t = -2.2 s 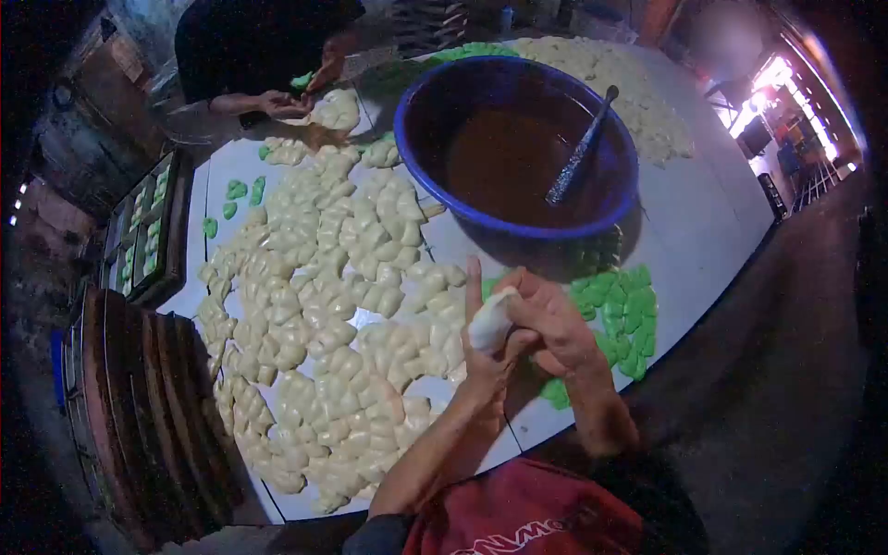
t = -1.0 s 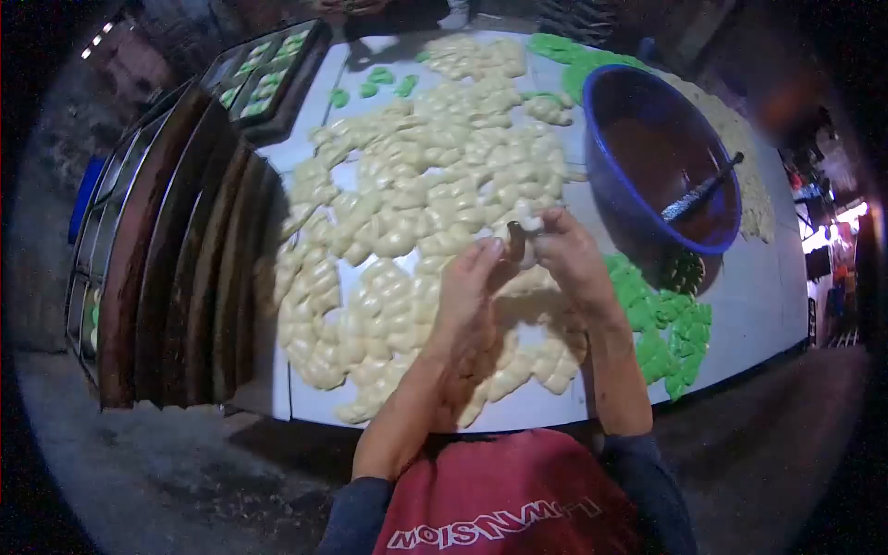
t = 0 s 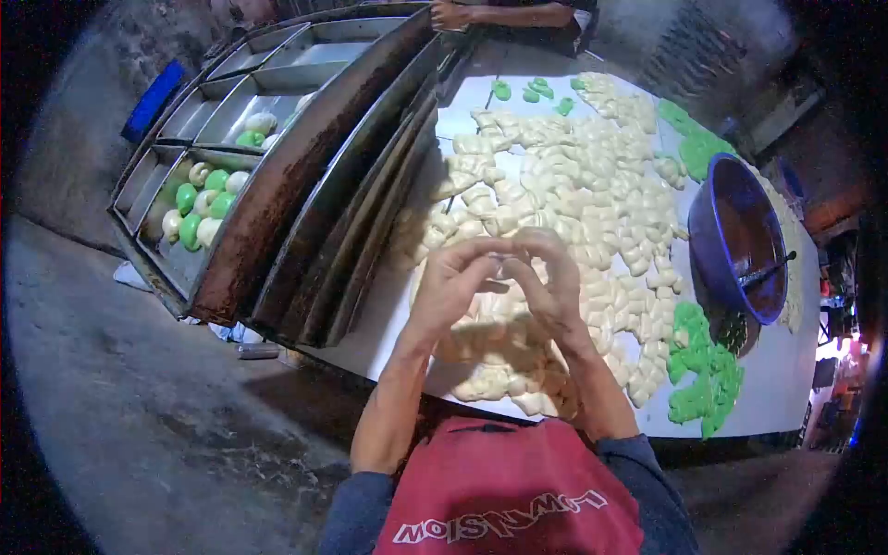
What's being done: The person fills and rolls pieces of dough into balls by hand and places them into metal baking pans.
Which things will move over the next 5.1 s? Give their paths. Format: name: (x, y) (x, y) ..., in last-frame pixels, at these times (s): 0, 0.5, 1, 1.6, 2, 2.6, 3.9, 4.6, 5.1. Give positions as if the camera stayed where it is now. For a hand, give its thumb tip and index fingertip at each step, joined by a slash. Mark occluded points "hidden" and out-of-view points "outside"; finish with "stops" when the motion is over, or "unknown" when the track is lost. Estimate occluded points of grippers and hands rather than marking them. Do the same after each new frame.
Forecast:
white dough ball: (499, 264) (457, 242) (233, 56) (273, 97) (233, 124) stops
green dough ball: hidden hidden hidden hidden hidden hidden (693, 373) (705, 369) (742, 384)
left hand: (494, 260)/(511, 246) (449, 227)/(468, 230) (436, 281)/(448, 256) (173, 469)/(188, 436) (152, 117)/(161, 102) (130, 211)/(132, 185) (684, 362)/(698, 360) (694, 360)/(708, 358) (692, 380)/(710, 359)
right hand: (510, 263)/(521, 245) (463, 260)/(448, 232) (244, 42)/(257, 37) (280, 93)/(285, 86) (234, 90)/(247, 83) (223, 122)/(234, 104) (687, 377)/(697, 374) (700, 377)/(707, 369) (746, 405)/(744, 380)

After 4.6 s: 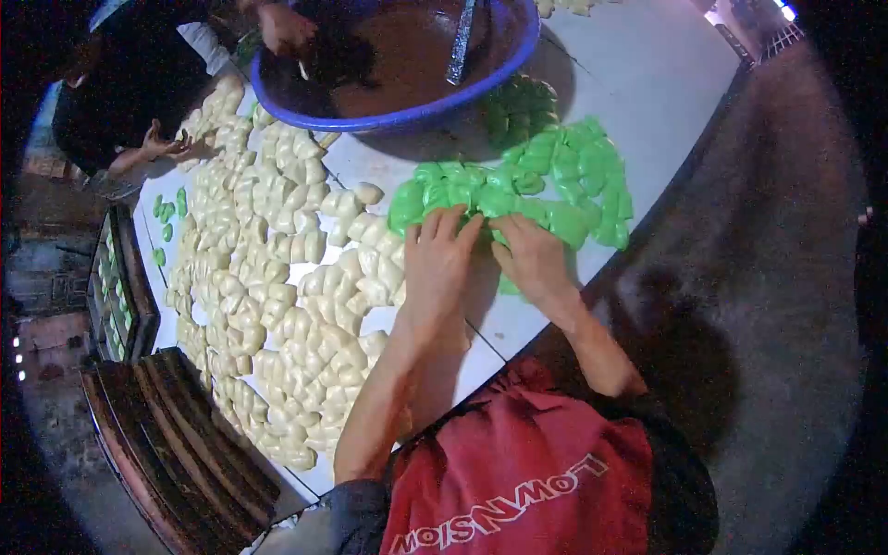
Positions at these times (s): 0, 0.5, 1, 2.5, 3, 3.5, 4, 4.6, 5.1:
green dough ball: (494, 230) (531, 237) (468, 219) (275, 230) (223, 415) (215, 468) (221, 490) (119, 515) (137, 484)
left hand: (460, 248)/(478, 218) (485, 267)/(480, 221) (459, 243)/(423, 190) (268, 269)/(298, 238) (228, 428)/(226, 409) (217, 477)/(210, 460) (219, 495)/(210, 482) (215, 468)/(213, 438) (235, 476)/(230, 457)
right hand: (499, 245)/(496, 226) (573, 260)/(534, 219) (475, 230)/(482, 207) (242, 197)/(248, 199) (240, 430)/(222, 412) (237, 473)/(213, 466) (209, 479)/(214, 475) (116, 515)/(111, 507) (132, 480)/(131, 473)

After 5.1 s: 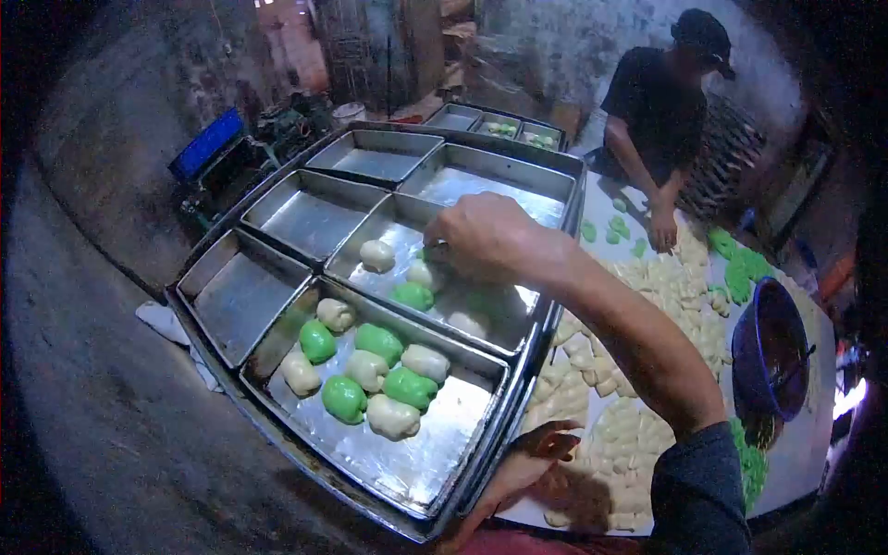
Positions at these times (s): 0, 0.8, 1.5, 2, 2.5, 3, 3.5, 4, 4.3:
white dough ball: hidden (697, 495) (704, 498) (720, 496) (710, 506) (748, 518) (739, 475) (777, 426) (765, 385)
left hand: (571, 445)/(576, 427) (657, 464)/(652, 451) (710, 485)/(717, 486) (711, 483)/(718, 479) (696, 506)/(724, 486) (697, 502)/(703, 501) (731, 478)/(732, 460) (774, 443)/(770, 423) (748, 437)/(743, 430)
right hand: (450, 248)/(447, 242) (717, 504)/(718, 502) (696, 503)/(706, 499) (723, 497)/(720, 494) (703, 507)/(709, 500) (747, 523)/(746, 512) (739, 477)/(743, 470) (796, 414)/(791, 414) (765, 372)/(763, 373)

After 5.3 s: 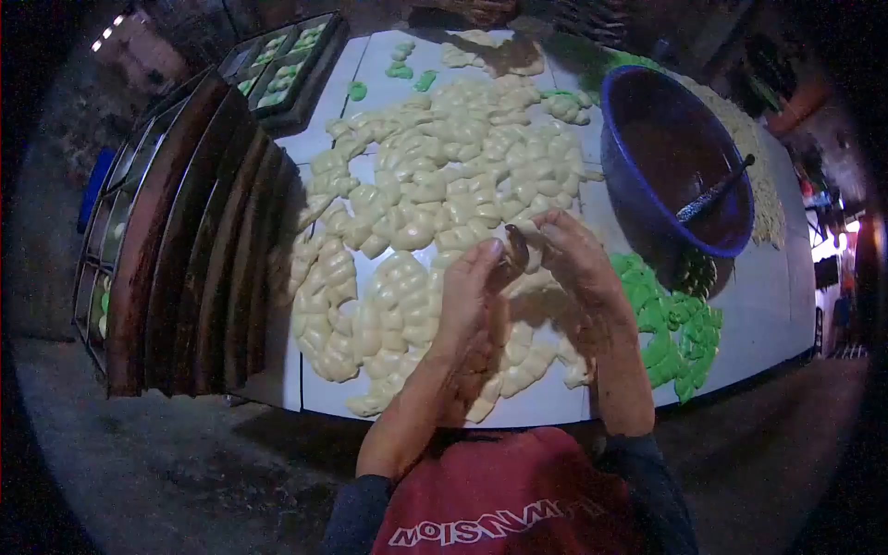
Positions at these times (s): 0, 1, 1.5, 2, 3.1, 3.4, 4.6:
white dough ball: (518, 247) (329, 290) (302, 293) (91, 206) hidden hidden hidden
left hand: (491, 245)/(505, 242) (290, 304)/(299, 286) (259, 293)/(271, 282) (265, 324)/(280, 277) (295, 360)/(302, 330) (298, 366)/(305, 344) (615, 330)/(620, 313)
right hand: (543, 232)/(532, 224) (300, 308)/(300, 284) (256, 306)/(249, 275) (68, 218)/(71, 199) (112, 250)/(114, 243) (88, 247)/(89, 231) (630, 342)/(631, 330)

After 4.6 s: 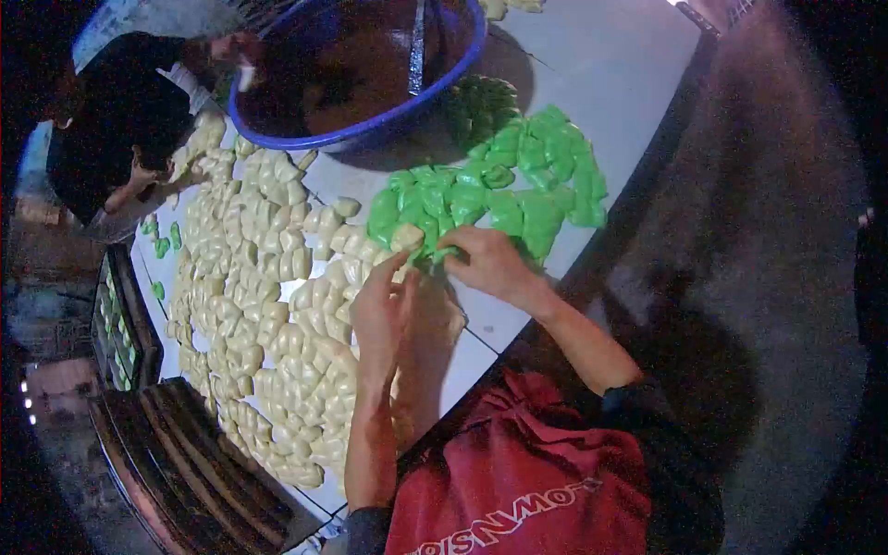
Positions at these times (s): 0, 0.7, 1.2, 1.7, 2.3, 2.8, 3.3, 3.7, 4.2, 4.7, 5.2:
green dough ball: (441, 254) (470, 231) (490, 211) (440, 204) (337, 99) (359, 128) (275, 257) (233, 395) (228, 464) (232, 486) (203, 511)
left hand: (412, 275)/(403, 255) (433, 252)/(443, 217) (463, 261)/(447, 215) (441, 246)/(406, 210) (418, 189)/(413, 172) (365, 247)/(371, 236) (255, 287)/(278, 258) (237, 415)/(237, 397) (214, 476)/(215, 460) (227, 499)/(218, 484) (199, 516)/(194, 487)
right hand: (454, 257)/(445, 245) (469, 238)/(468, 223) (519, 213)/(482, 187) (441, 210)/(440, 192) (321, 80)/(328, 86) (336, 128)/(343, 131) (250, 226)/(252, 229) (247, 417)/(224, 407) (237, 473)/(220, 467) (218, 481)/(216, 475) (208, 514)/(192, 515)

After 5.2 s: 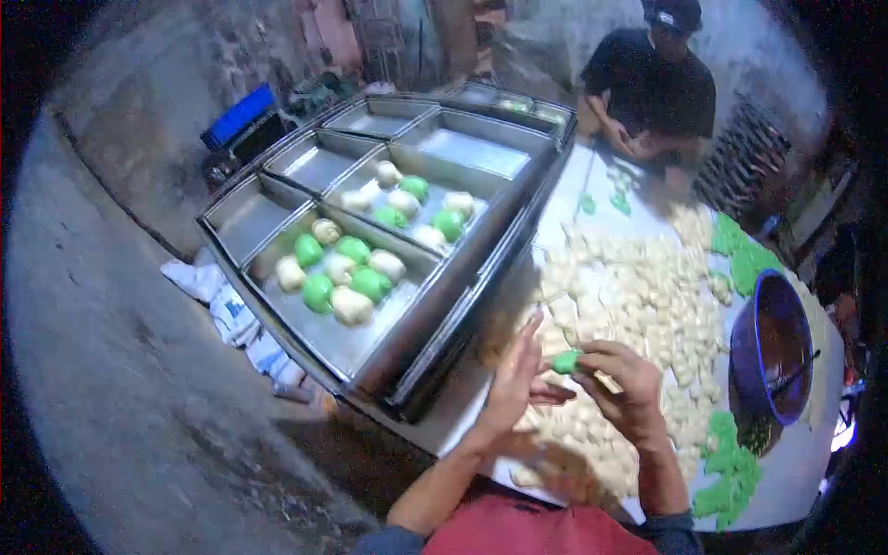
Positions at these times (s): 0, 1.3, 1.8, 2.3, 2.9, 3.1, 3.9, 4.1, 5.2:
white dough ball: (387, 173) (382, 169) (534, 321) (576, 401) (504, 192) (385, 151) (380, 167) (403, 161) hidden
green dough ball: (565, 362) (368, 185) (368, 185) (368, 185) (368, 185) (368, 185) (368, 185) (368, 185) hidden
left hand: (535, 344)/(536, 321) (517, 408)/(531, 388) (529, 366)/(527, 328) (581, 396)/(580, 388) (522, 349)/(532, 327) (526, 391)/(538, 379) (515, 402)/(524, 388) (524, 404)/(530, 390) (696, 475)/(705, 476)
right hand: (580, 377)/(585, 357) (386, 166)/(392, 160) (559, 332)/(551, 318) (593, 399)/(588, 387) (524, 208)/(524, 166) (390, 157)/(383, 150) (385, 170)/(387, 171) (484, 147)/(475, 131) (686, 493)/(691, 492)

